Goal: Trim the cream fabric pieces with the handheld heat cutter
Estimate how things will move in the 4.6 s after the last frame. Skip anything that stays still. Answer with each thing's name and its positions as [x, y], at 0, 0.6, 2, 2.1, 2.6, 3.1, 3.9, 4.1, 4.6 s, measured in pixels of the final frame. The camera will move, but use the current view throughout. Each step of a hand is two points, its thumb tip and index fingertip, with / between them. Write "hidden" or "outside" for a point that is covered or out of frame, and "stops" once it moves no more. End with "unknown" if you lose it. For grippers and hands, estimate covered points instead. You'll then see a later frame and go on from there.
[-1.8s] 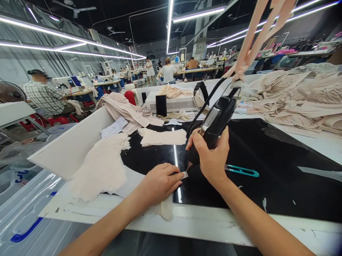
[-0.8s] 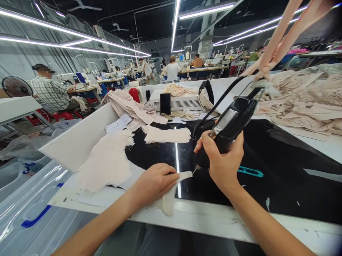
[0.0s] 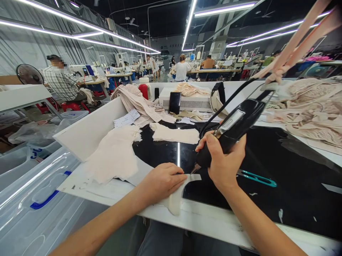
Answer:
black handheld heat cutter: [233, 128] [242, 129] [249, 132] [249, 132] [254, 137] [260, 142] [262, 147] [262, 147] [258, 138]
cream fabric piece: [176, 196] [176, 197] [175, 197] [175, 197] [175, 193] [182, 181] [185, 183] stops
left hand: [185, 181]/[186, 179] [185, 181]/[187, 180] [183, 180]/[186, 179] [183, 180]/[186, 179] [171, 179]/[180, 177] [168, 178]/[177, 180] [171, 181]/[176, 186] [184, 203]/[185, 188] [189, 212]/[190, 188]
right hand: [203, 132]/[218, 135] [212, 132]/[228, 135] [217, 136]/[231, 138] [216, 137]/[230, 138] [215, 140]/[233, 144] [213, 146]/[235, 148] [213, 149]/[236, 151] [214, 150]/[236, 152] [215, 140]/[239, 140]

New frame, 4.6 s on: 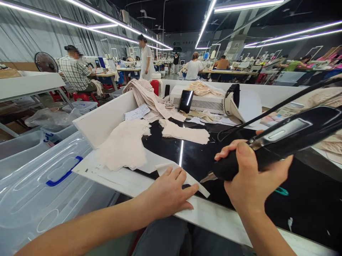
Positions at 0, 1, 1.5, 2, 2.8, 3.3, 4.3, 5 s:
black handheld heat cutter: [281, 142] [257, 135] [254, 136] [260, 137] [277, 146] [270, 146] [257, 143] [244, 138]
cream fabric piece: [189, 180] [190, 180] [188, 180] [188, 180] [190, 183] [186, 182] [179, 180] [180, 181]
left hand: [191, 208]/[194, 186] [192, 210]/[195, 187] [189, 209]/[193, 187] [189, 209]/[193, 187] [189, 198]/[188, 180] [184, 193]/[182, 181] [180, 202]/[187, 186] [182, 203]/[189, 187]
right hand: [232, 140]/[257, 142] [219, 136]/[237, 135] [217, 135]/[236, 136] [220, 137]/[240, 139] [229, 146]/[250, 143] [224, 146]/[239, 150] [215, 144]/[231, 147] [208, 139]/[222, 142]

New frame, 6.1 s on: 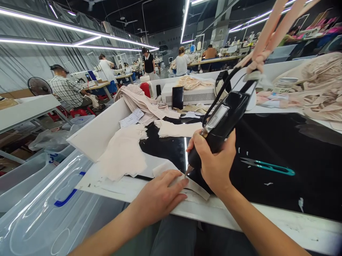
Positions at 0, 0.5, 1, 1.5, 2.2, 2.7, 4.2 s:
black handheld heat cutter: [221, 125] [222, 123] [216, 124] [228, 121] [259, 131] [248, 131] [252, 132]
cream fabric piece: [189, 185] [188, 186] [188, 187] [181, 189] [183, 170] [183, 170] [174, 166]
left hand: [187, 195]/[188, 182] [185, 195]/[184, 182] [185, 197]/[185, 182] [171, 183]/[183, 179] [175, 173]/[176, 174] [174, 174]/[176, 175] [183, 184]/[187, 186]
right hand: [190, 134]/[208, 133] [191, 130]/[207, 131] [189, 129]/[204, 130] [196, 130]/[212, 129] [218, 138]/[232, 135] [210, 141]/[224, 138] [208, 142]/[226, 136]

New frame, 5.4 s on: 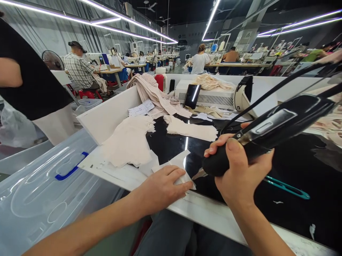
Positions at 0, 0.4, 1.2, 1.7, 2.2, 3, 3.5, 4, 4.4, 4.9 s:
black handheld heat cutter: [270, 132] [266, 131] [274, 137] [276, 139] [280, 139] [275, 138] [261, 132] [253, 130] [263, 134] [264, 137]
cream fabric piece: [179, 163] [179, 162] [181, 174] [188, 186] [187, 184] [185, 184] [181, 180] [182, 180] [190, 193] [177, 191]
left hand: [185, 190]/[191, 185] [187, 192]/[192, 184] [194, 219]/[197, 195] [188, 191]/[187, 188] [184, 192]/[188, 186] [184, 195]/[186, 186] [183, 195]/[186, 185] [183, 196]/[187, 185] [189, 203]/[188, 188] [171, 170]/[184, 173]
right hand: [221, 135]/[240, 135] [219, 133]/[240, 135] [218, 138]/[240, 135] [220, 143]/[244, 133] [219, 144]/[245, 136] [218, 144]/[243, 136] [213, 136]/[232, 135] [208, 132]/[228, 133] [213, 137]/[233, 137] [216, 139]/[233, 144]

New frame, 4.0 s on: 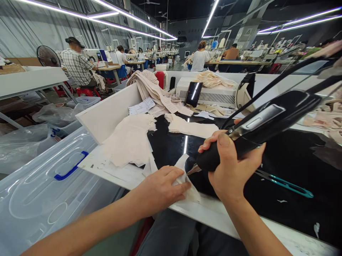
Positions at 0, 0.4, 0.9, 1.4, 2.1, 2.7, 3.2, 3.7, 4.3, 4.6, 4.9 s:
black handheld heat cutter: [259, 128] [271, 133] [287, 134] hidden hidden [267, 129] [251, 124] [243, 119] [314, 113] [337, 117] outside
cream fabric piece: [184, 179] [193, 192] [179, 189] [178, 189] [180, 192] [181, 192] [182, 192] [182, 192] [176, 187] [175, 184] [177, 180]
left hand: [185, 194]/[189, 184] [192, 201]/[190, 187] [172, 169]/[185, 172] [166, 169]/[183, 173] [168, 171]/[182, 180] [168, 173]/[184, 180] [170, 172]/[184, 180] [171, 174]/[186, 180] [180, 172]/[180, 169] [173, 165]/[172, 170] [174, 165]/[172, 167]
right hand: [214, 131]/[233, 132] [219, 136]/[238, 136] [223, 138]/[238, 142] [220, 138]/[238, 142] [218, 138]/[237, 140] [217, 132]/[235, 136] [211, 128]/[228, 133] [207, 125]/[223, 128] [233, 124]/[245, 126] [240, 134]/[246, 123] [243, 149]/[242, 138]

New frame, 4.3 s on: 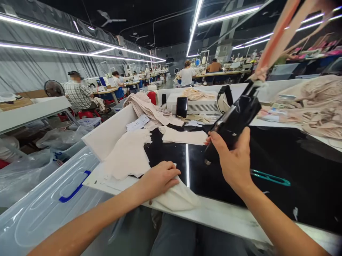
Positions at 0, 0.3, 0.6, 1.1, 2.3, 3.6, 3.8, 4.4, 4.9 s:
black handheld heat cutter: [234, 122] [263, 122] [282, 126] stops
cream fabric piece: [177, 196] [175, 193] [175, 188] [182, 182] [186, 208] [177, 224] [176, 226] [175, 229] [174, 230]
teal thread snips: [267, 177] [267, 177] [267, 177] [267, 177] [254, 197] [220, 220] [215, 221] [209, 226] [205, 225]
left hand: [179, 181]/[179, 177] [171, 174]/[171, 179] [171, 174]/[170, 175] [181, 177]/[169, 173] [215, 218]/[187, 192] [205, 229]/[190, 221] [200, 228]/[191, 223] [197, 230]/[192, 226] [196, 228]/[189, 226]
right hand: [209, 132]/[222, 132] [219, 139]/[224, 129] [226, 151]/[227, 141] [252, 159]/[247, 148] [235, 193]/[225, 187] [211, 217]/[196, 205] [209, 218]/[193, 206] [200, 221]/[189, 218] [197, 218]/[188, 219]

